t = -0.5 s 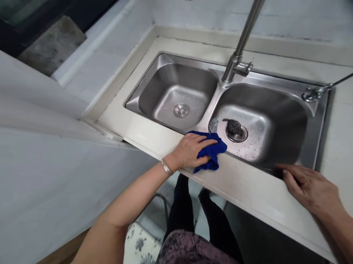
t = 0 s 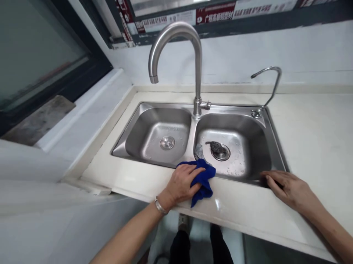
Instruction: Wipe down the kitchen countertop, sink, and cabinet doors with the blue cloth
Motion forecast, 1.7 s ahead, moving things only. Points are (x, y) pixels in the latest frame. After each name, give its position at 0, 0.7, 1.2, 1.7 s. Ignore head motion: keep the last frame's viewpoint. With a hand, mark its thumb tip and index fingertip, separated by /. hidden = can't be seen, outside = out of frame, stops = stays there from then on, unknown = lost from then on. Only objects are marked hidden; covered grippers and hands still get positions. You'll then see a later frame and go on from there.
blue cloth: (200, 178) (205, 183) (203, 181) outside
left hand: (200, 183)/(205, 169) (204, 181)/(206, 171) (203, 182)/(202, 173) outside/(211, 246)
right hand: (267, 178)/(261, 175) (268, 177)/(260, 174) (271, 177)/(262, 172) outside

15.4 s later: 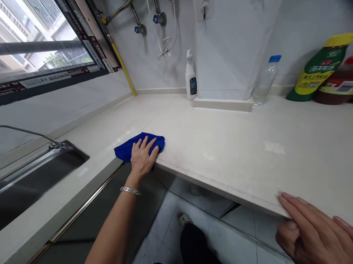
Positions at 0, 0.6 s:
blue cloth: (138, 147) (196, 174)
left hand: (155, 147)/(154, 139) (232, 186)/(224, 169)

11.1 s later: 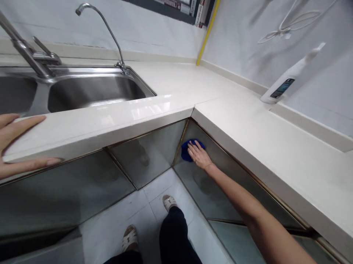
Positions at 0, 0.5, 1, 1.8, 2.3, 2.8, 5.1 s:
blue cloth: (190, 150) (182, 135) (172, 130) (134, 147) (110, 160) (133, 151) (169, 136)
right hand: (192, 156)/(186, 150) (192, 132)/(196, 125) (180, 128)/(183, 122) (132, 157)/(132, 141) (102, 174)/(99, 157) (133, 155)/(127, 153) (167, 139)/(172, 127)

